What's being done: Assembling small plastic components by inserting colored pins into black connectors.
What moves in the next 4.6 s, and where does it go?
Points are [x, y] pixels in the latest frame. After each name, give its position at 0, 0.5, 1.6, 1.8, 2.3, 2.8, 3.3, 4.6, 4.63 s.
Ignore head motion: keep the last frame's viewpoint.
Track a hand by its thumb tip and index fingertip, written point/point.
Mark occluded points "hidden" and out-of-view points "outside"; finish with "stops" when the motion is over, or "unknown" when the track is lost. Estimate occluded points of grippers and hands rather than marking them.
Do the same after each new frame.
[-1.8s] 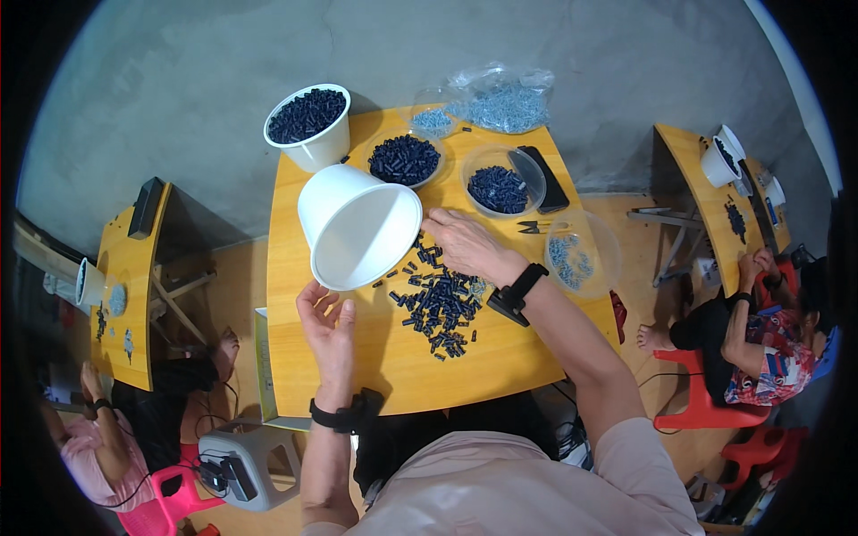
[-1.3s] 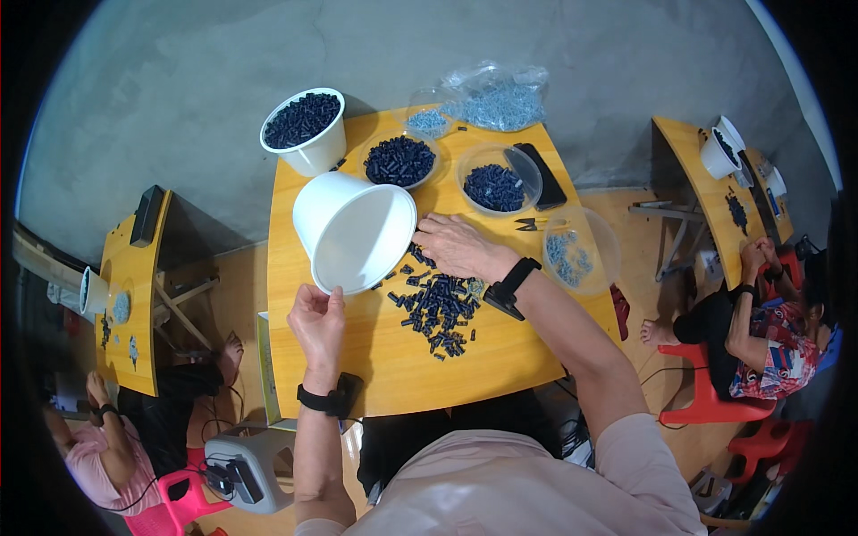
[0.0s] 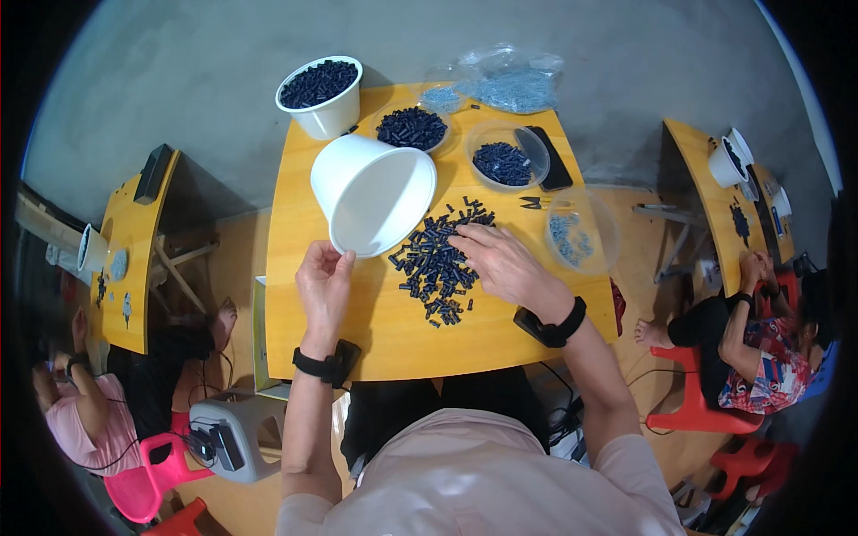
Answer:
left hand: [349, 252]/[343, 253] [358, 253]/[352, 252] [427, 338]/[425, 325] [428, 338]/[426, 325] [431, 339]/[429, 326] [344, 279]/[324, 248] [366, 294]/[370, 251] [413, 336]/[405, 291] [413, 335]/[405, 291]
right hand: [476, 262]/[458, 240] [477, 281]/[459, 258] [486, 281]/[484, 274] [489, 284]/[489, 277] [486, 288]/[490, 277] [483, 289]/[483, 277] [489, 285]/[489, 278] [503, 288]/[503, 284] [504, 286]/[504, 283]

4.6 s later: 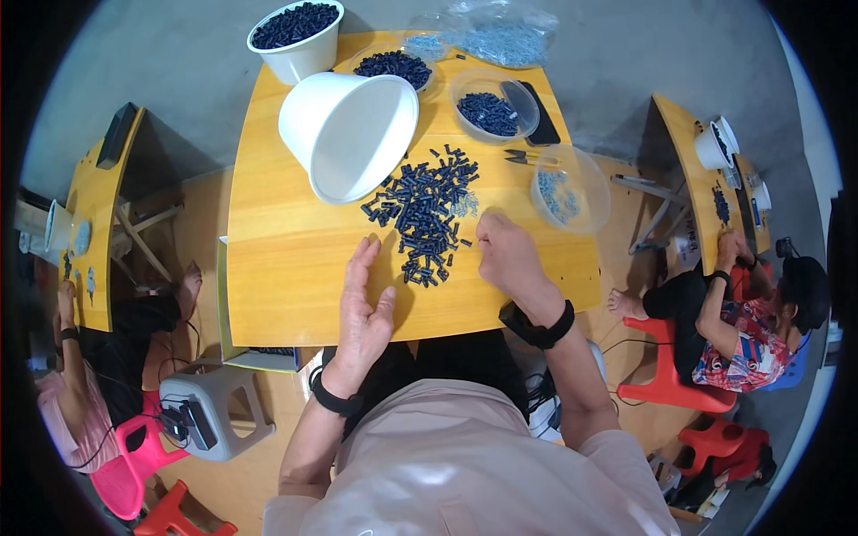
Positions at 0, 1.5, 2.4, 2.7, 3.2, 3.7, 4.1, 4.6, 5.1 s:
black plastic connector: hidden [438, 215] [399, 310] [407, 317] [399, 312] [392, 305] [400, 310] [416, 319] [420, 325]
small pale blue pin: hidden hidden hidden hidden [436, 294] [411, 304] [417, 312] [423, 319] [425, 327]
left hand: [387, 293]/[378, 244] [384, 289]/[379, 261] [392, 310]/[402, 311] [393, 311]/[408, 317] [386, 309]/[397, 311] [382, 305]/[393, 306] [389, 308]/[398, 309] [410, 317]/[417, 318] [415, 328]/[418, 326]
right hand: [486, 242]/[486, 238] [447, 222]/[448, 222] [407, 317]/[403, 310] [413, 323]/[407, 314] [443, 288]/[426, 282] [431, 299]/[416, 292] [428, 301]/[420, 286] [432, 313]/[430, 293] [435, 320]/[435, 300]

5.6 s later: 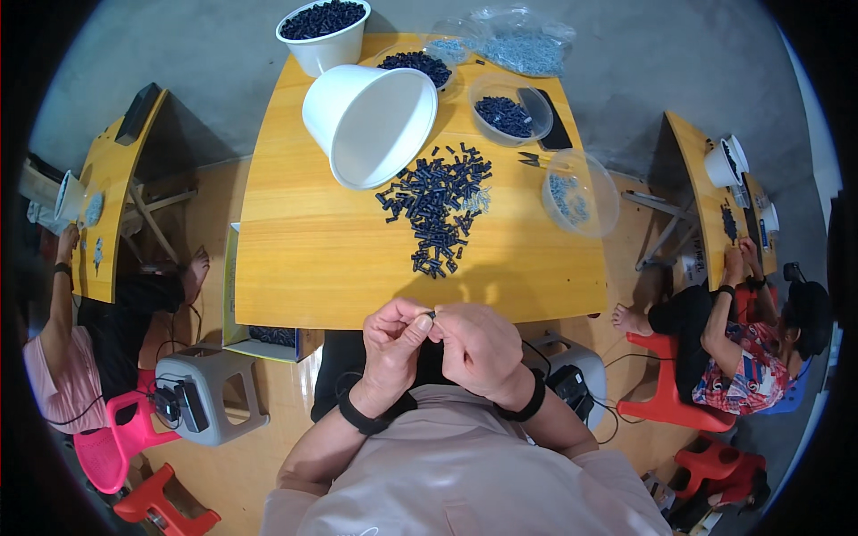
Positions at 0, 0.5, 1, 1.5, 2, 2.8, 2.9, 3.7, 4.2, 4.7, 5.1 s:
black plastic connector: [430, 315] [432, 318] [435, 322] [431, 318] [433, 318] [437, 318] [438, 319] [428, 320] [435, 330] [445, 336] [437, 325]
left hand: [426, 319]/[428, 318] [422, 320]/[429, 322] [430, 326]/[432, 326] [425, 321]/[429, 324] [425, 318]/[434, 321] [433, 322]/[435, 325] [432, 321]/[436, 325] [421, 321]/[430, 317] [431, 326]/[436, 329] [442, 332]/[443, 334] [432, 323]/[435, 326]
right hand: [444, 319]/[442, 316] [451, 320]/[449, 315] [454, 323]/[452, 314] [448, 330]/[443, 317] [453, 317]/[455, 304] [452, 323]/[452, 315] [454, 322]/[454, 312] [452, 321]/[451, 308] [452, 329]/[447, 327] [465, 330]/[459, 336] [454, 320]/[450, 322]

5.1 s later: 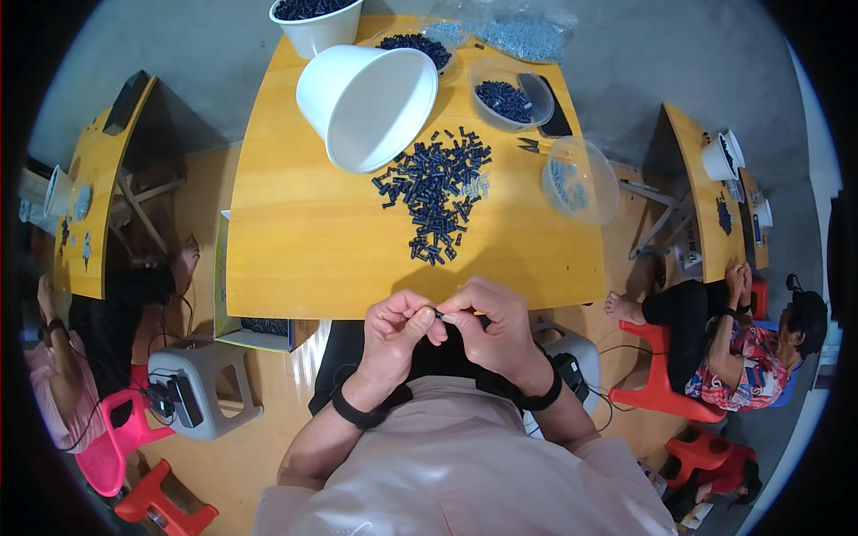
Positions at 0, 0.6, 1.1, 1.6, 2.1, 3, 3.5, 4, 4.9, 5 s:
black plastic connector: [437, 314] [384, 270] [401, 272] [419, 290] [424, 299] [423, 308] [423, 299] [411, 292] hidden hidden
small dark plastic insert: hidden [458, 242] [459, 254] [428, 296] [432, 306] [434, 318] [433, 305] [420, 297] hidden hidden
left hand: [431, 311]/[435, 314] [370, 262]/[380, 273] [389, 264]/[398, 271] [407, 278]/[414, 293] [416, 289]/[419, 301] [430, 308]/[425, 315] [411, 289]/[426, 295] [414, 296]/[415, 293] [412, 300]/[406, 308] [413, 301]/[409, 308]
right hand: [454, 308]/[451, 310] [466, 250]/[464, 241] [466, 256]/[460, 246] [438, 297]/[431, 291] [445, 303]/[439, 302] [438, 313]/[438, 311] [436, 305]/[440, 300] [425, 297]/[429, 294] [419, 300]/[432, 297] [417, 300]/[432, 296]

